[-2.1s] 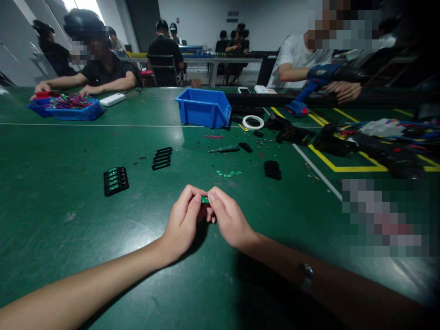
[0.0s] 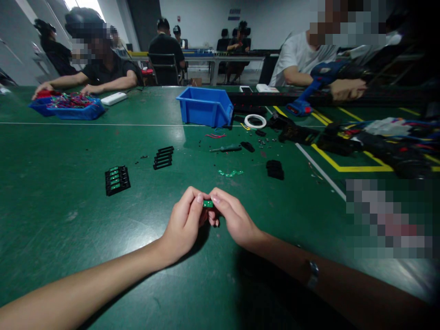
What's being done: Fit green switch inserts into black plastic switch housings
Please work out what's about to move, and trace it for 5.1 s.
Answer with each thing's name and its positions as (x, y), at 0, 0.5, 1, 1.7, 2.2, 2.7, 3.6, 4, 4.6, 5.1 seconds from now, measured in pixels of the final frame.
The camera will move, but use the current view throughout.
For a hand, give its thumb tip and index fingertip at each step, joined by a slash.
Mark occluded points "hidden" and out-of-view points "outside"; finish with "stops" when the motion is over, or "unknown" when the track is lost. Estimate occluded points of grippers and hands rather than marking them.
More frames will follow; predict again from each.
black plastic switch housing: (208, 206) (210, 209) (210, 209) (210, 209) (210, 207) (209, 207) (209, 207) (209, 208) (201, 199) (208, 204)
left hand: (203, 197)/(209, 207) (201, 203)/(208, 208) (203, 205)/(209, 211) (203, 203)/(209, 208) (203, 202)/(209, 206) (203, 201)/(209, 206) (202, 200)/(209, 206) (211, 214)/(223, 206) (205, 207)/(216, 188) (215, 214)/(215, 192)
right hand: (211, 196)/(211, 212) (202, 216)/(205, 213) (204, 218)/(207, 214) (203, 214)/(204, 219) (203, 212)/(198, 213) (203, 212)/(198, 213) (205, 212)/(203, 218) (206, 215)/(194, 221) (207, 197)/(209, 210) (214, 188)/(216, 202)

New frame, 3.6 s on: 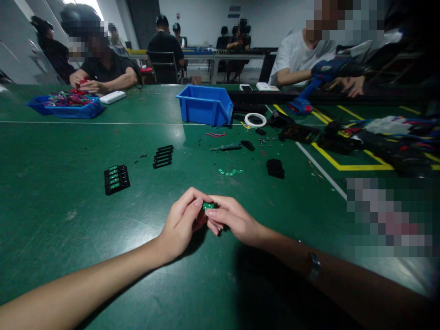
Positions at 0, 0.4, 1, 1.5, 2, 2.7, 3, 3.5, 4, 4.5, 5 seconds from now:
small green switch insert: (208, 206) (210, 208) (203, 196) (210, 199) (212, 207) (212, 211) stops
black plastic switch housing: (210, 206) (210, 207) (201, 197) (208, 203) (210, 211) stops
left hand: (202, 199)/(210, 205) (211, 213)/(223, 205) (205, 206)/(216, 187) (215, 213)/(215, 190) (210, 217)/(216, 198) (211, 221)/(216, 208) stops
right hand: (205, 211)/(203, 217) (206, 214)/(195, 220) (207, 196)/(209, 209) (214, 186)/(216, 201) (211, 191)/(214, 206) (210, 193)/(216, 211) stops

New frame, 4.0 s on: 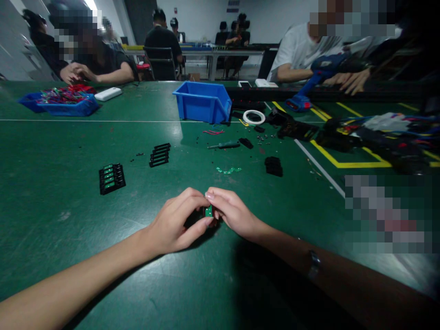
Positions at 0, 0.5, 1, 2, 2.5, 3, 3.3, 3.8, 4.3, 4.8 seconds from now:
small green switch insert: (209, 212) (209, 212) (209, 212) (205, 204) (204, 201) (207, 201) stops
black plastic switch housing: (208, 214) (208, 213) (208, 213) (204, 206) (203, 203) (205, 202) (205, 199) hidden hidden hidden
left hand: (208, 222)/(214, 209) (208, 222)/(215, 209) (208, 221)/(214, 209) (205, 216)/(208, 203) (204, 211)/(207, 199) (206, 211)/(207, 199) (206, 206)/(205, 198) (208, 198)/(207, 207) (206, 195)/(206, 208) (206, 194)/(207, 205)
right hand: (205, 193)/(211, 211) (205, 193)/(212, 211) (205, 193)/(211, 210) (205, 195)/(202, 204) (206, 194)/(201, 199) (208, 195)/(196, 193) (208, 195)/(197, 193) (209, 195)/(200, 192) (208, 195)/(197, 190) (209, 192)/(197, 188)

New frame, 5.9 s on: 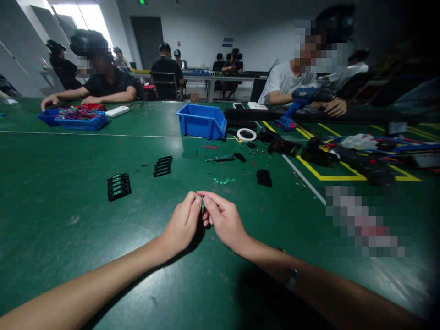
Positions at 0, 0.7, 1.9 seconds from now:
small green switch insert: (203, 204) hidden (222, 223)
left hand: (203, 198)/(204, 211) (200, 195)/(199, 202) (205, 204)/(206, 199)
right hand: (204, 198)/(195, 194) (202, 210)/(199, 197) (224, 226)/(225, 227)

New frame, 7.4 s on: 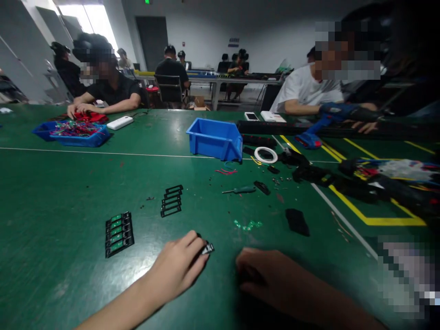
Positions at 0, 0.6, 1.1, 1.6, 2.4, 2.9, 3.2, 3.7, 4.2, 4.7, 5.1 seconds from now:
small green switch insert: (240, 277) (230, 265) (227, 238) (230, 233) (231, 234) (230, 236) (234, 239) (232, 235) (231, 240) (226, 236) (223, 228)
black plastic switch housing: (206, 248) (213, 239) (212, 230) (212, 230) (212, 231) (217, 238) (218, 241) (213, 234) (212, 235) (210, 236) (206, 240)
left hand: (205, 257)/(208, 254) (212, 246)/(216, 240) (211, 235)/(213, 231) (211, 235)/(214, 232) (212, 238)/(209, 235) (217, 252)/(210, 249) (216, 250)/(221, 226) (213, 245)/(212, 231) (213, 246)/(212, 233) (214, 247)/(215, 233) (209, 252)/(209, 237)
right hand: (250, 286)/(250, 281) (232, 272)/(228, 265) (228, 233)/(232, 247) (235, 230)/(238, 244) (235, 227)/(238, 242) (235, 230)/(237, 245) (236, 231)/(240, 248) (234, 229)/(238, 245) (234, 233)/(236, 246) (232, 236)/(230, 243) (228, 228)/(226, 235)

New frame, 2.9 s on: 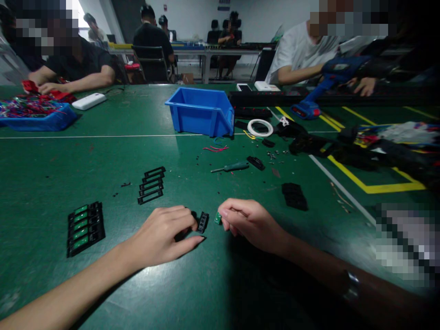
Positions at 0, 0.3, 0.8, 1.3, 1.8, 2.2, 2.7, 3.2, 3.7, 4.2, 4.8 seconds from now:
small green switch insert: (218, 218) (222, 222) (220, 217) (219, 222) (213, 218) (209, 210) (208, 217) (214, 229) (218, 237) (223, 272) (226, 278)
black plastic switch housing: (203, 222) (205, 225) (199, 218) (197, 220) (195, 220) (191, 225) (187, 223) (191, 234) (201, 248) (213, 266) (213, 278)
left hand: (201, 238)/(194, 235) (200, 236)/(206, 209) (196, 230)/(196, 214) (197, 231)/(196, 217) (198, 233)/(199, 216) (192, 240)/(193, 221) (192, 240)/(192, 222) (201, 264)/(195, 240) (210, 280)/(205, 254) (228, 313)/(223, 275) (226, 319)/(228, 294)
right hand: (222, 211)/(225, 228) (222, 212)/(229, 231) (221, 210)/(227, 228) (222, 215)/(224, 229) (219, 219)/(217, 226) (214, 210)/(213, 218) (215, 222)/(213, 226) (224, 243)/(221, 243) (226, 249)/(219, 249) (240, 296)/(230, 296) (242, 306)/(234, 307)

